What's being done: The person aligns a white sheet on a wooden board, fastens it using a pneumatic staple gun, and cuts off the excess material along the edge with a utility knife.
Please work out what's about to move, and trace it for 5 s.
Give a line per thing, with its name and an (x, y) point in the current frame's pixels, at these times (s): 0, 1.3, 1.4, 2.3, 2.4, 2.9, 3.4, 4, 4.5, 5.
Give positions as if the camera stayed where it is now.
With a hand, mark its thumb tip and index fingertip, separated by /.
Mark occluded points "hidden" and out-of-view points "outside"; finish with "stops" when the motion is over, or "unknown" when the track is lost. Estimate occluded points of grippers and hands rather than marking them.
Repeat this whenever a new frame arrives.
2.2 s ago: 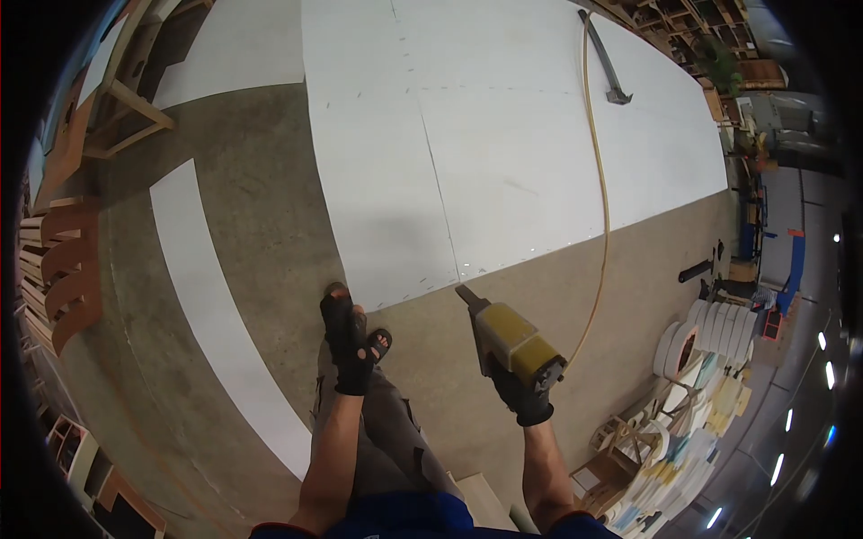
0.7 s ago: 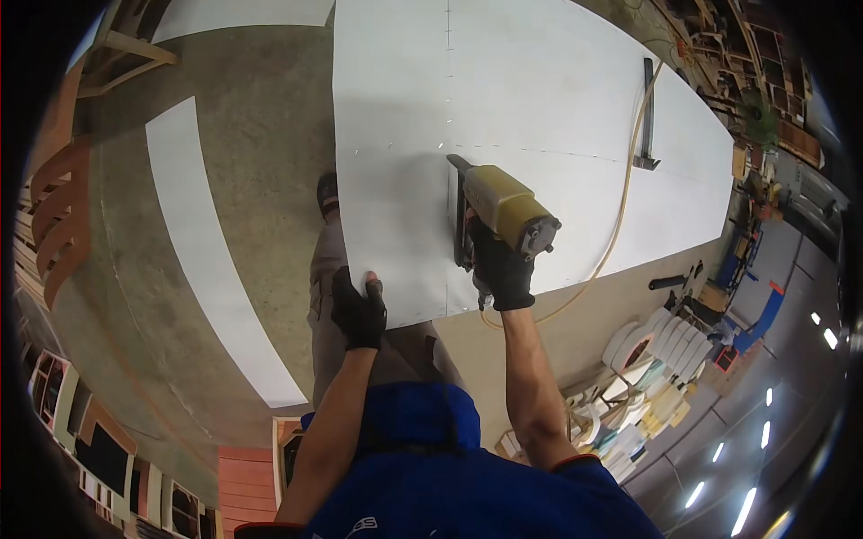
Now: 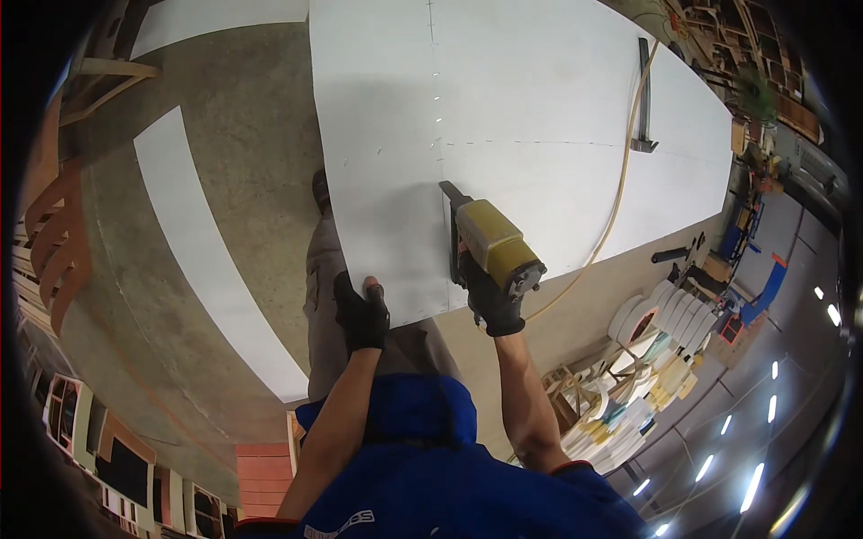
yellow pneumatic staple gun: (492, 243) (490, 271) (491, 271) (486, 294) (487, 295) (485, 312) (483, 326) (480, 337) (485, 347) (491, 354)
left hand: (373, 278)/(353, 273) (379, 268)/(354, 261) (379, 268)/(355, 260) (378, 264)/(345, 252) (378, 264)/(345, 252) (378, 264)/(346, 256) (376, 263)/(350, 255) (378, 261)/(355, 252) (378, 258)/(354, 255) (374, 260)/(363, 258)
right hand: (463, 249)/(472, 242) (468, 279)/(473, 272) (467, 280)/(474, 275) (465, 305)/(476, 298) (465, 306)/(476, 298) (463, 326)/(477, 307) (467, 334)/(474, 319) (466, 343)/(475, 323) (474, 352)/(482, 331) (482, 360)/(487, 344)

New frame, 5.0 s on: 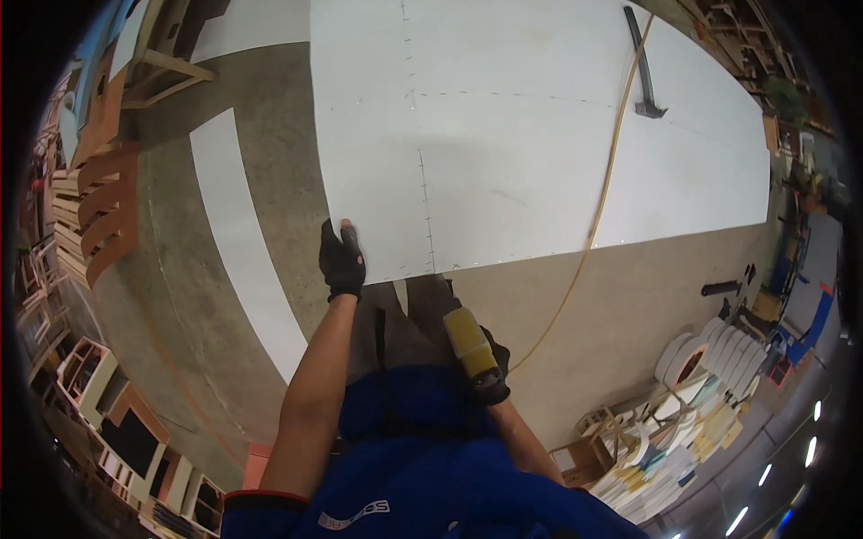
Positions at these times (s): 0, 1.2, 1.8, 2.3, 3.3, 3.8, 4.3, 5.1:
yellow pneumatic staple gun: (469, 342) (545, 478) (207, 223) outside outside outside outside outside
left hand: (346, 221)/(342, 223) (438, 407)/(459, 399) (148, 276)/(147, 264) (142, 106)/(150, 104) unknown
right hand: (457, 347)/(466, 330) (482, 481)/(522, 454) (180, 232)/(204, 211) outside unknown

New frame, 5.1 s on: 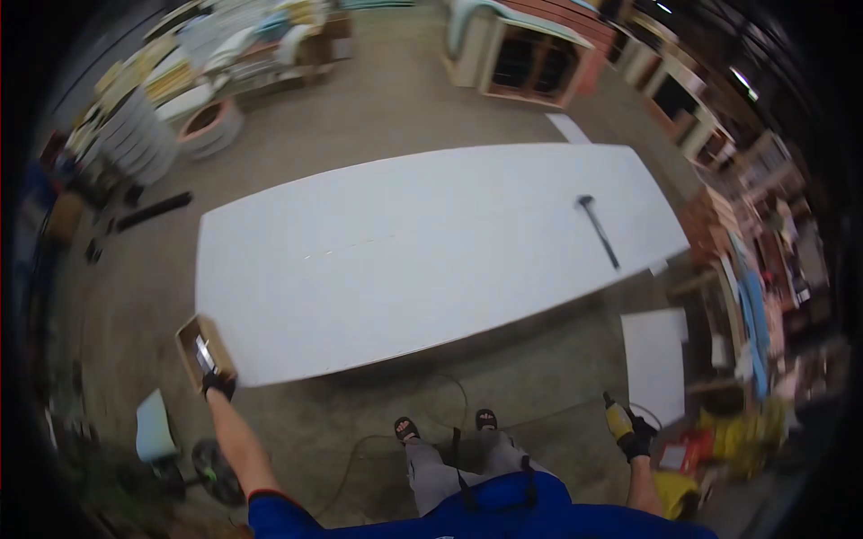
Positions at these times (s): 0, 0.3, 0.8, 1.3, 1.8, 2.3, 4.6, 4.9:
yellow pneumatic staple gun: (618, 420) (641, 428) (703, 402) (734, 360) (730, 299) (728, 276) (764, 229) (767, 230)
small wooden box of staples: (204, 352) (254, 313) (556, 224) (619, 195) (625, 191) stops
left hand: (224, 361)/(232, 365) (279, 350)/(263, 346) (562, 264)/(550, 247) (631, 215)/(620, 210) (639, 183)/(636, 182) (633, 182)/(629, 179) (766, 213)/(760, 217) (768, 205)/(764, 206)
right hand: (628, 419)/(622, 411) (637, 440)/(650, 427) (694, 408)/(700, 409) (727, 355)/(729, 360) (720, 296)/(723, 300) (718, 272)/(721, 274) (760, 246)/(761, 245) (768, 248)/(765, 239)

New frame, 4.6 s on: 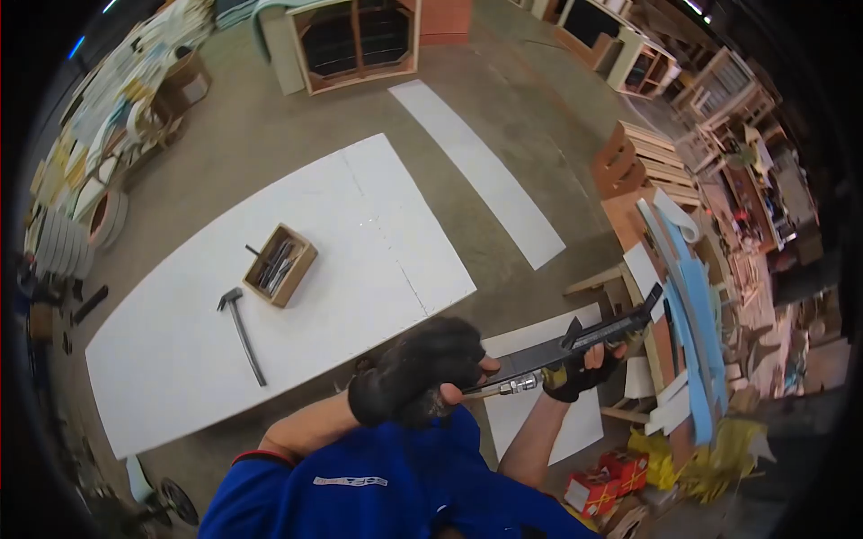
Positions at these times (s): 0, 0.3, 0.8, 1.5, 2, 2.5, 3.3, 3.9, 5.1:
yellow pneumatic staple gun: (583, 350) (600, 354) (672, 316) (576, 188) (566, 180) (551, 173) (472, 109) (448, 103) (406, 101)
left hand: (466, 395)/(476, 375) (558, 311)/(592, 267) (464, 285)/(460, 253) (439, 214)/(430, 192) (405, 167)/(392, 150) (384, 134)/(363, 137) (390, 145)/(370, 142) (390, 153)/(376, 159) (407, 142)/(410, 142)
right hand: (615, 343)/(607, 351) (632, 366)/(616, 348) (661, 325)/(657, 317) (576, 187)/(569, 180) (566, 176)/(558, 177) (549, 180)/(546, 175) (473, 117)/(466, 113) (453, 115)/(450, 115) (415, 113)/(412, 111)

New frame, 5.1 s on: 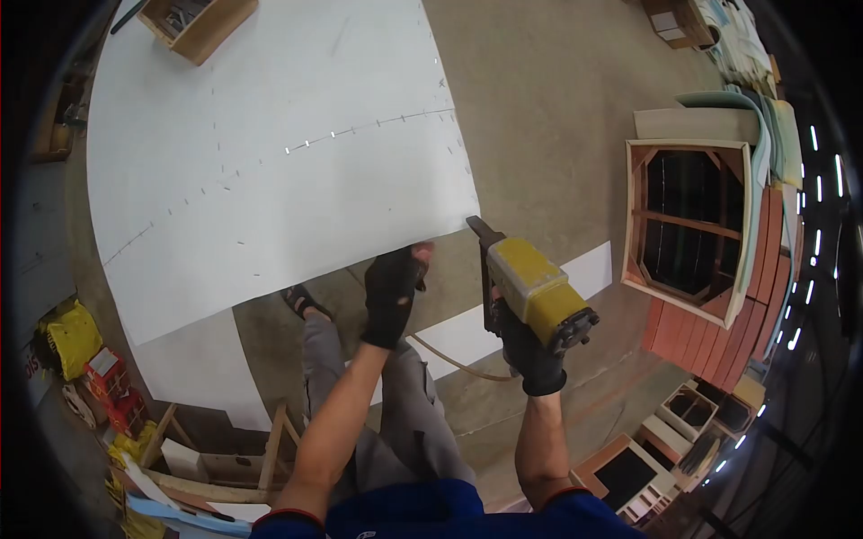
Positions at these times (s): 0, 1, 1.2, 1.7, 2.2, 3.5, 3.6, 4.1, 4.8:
yellow pneumatic staple gun: (534, 287) (535, 303) (535, 303) (475, 322) (577, 285) (491, 309) (452, 326) (382, 369) (315, 370)
left hand: (421, 264)/(425, 271) (380, 275)/(383, 276) (366, 277)/(370, 278) (298, 316)/(305, 289) (345, 288)/(359, 282) (311, 283)/(325, 284) (298, 289)/(315, 294) (241, 312)/(254, 312) (187, 338)/(202, 328)
right hand: (492, 305)/(501, 298) (487, 321)/(495, 306) (490, 324)/(498, 310) (432, 349)/(436, 326) (540, 300)/(553, 280) (464, 343)/(467, 300) (423, 357)/(421, 324) (337, 393)/(346, 379) (293, 390)/(288, 368)

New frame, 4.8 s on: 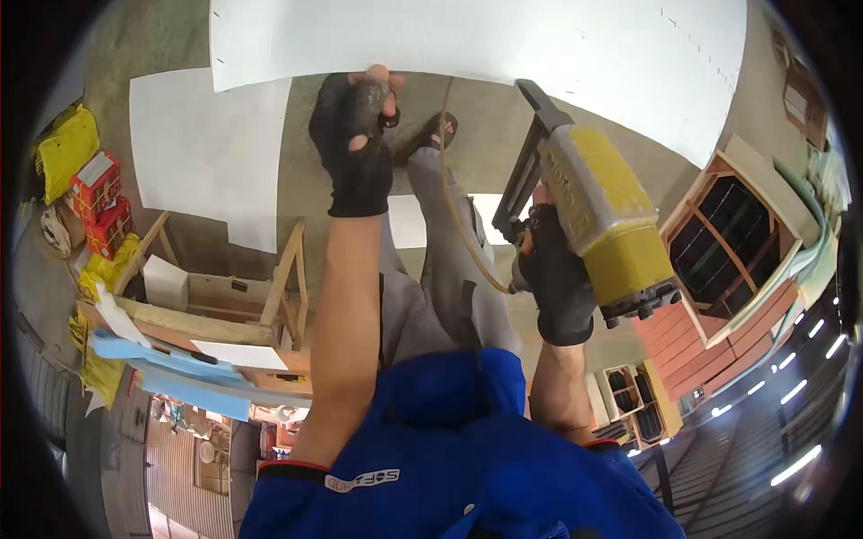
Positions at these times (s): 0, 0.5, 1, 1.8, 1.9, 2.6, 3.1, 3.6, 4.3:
yellow pneumatic staple gun: (597, 205) (551, 195) (473, 195) (367, 183) (352, 180) (284, 190) (352, 207) (603, 258) (523, 214)
left hand: (365, 79)/(381, 78) (271, 84)/(275, 87) (204, 108)/(218, 93) (193, 92)/(207, 76) (187, 97)/(201, 79) (167, 113)/(175, 96) (135, 134)/(159, 109) (333, 138)/(378, 115) (406, 72)/(423, 77)
right hand: (525, 214)/(538, 184) (470, 213)/(475, 173) (404, 210)/(387, 192) (320, 223)/(305, 181) (310, 223)/(294, 176) (267, 232)/(231, 192) (310, 245)/(295, 206) (535, 262)/(559, 228) (477, 242)/(490, 188)

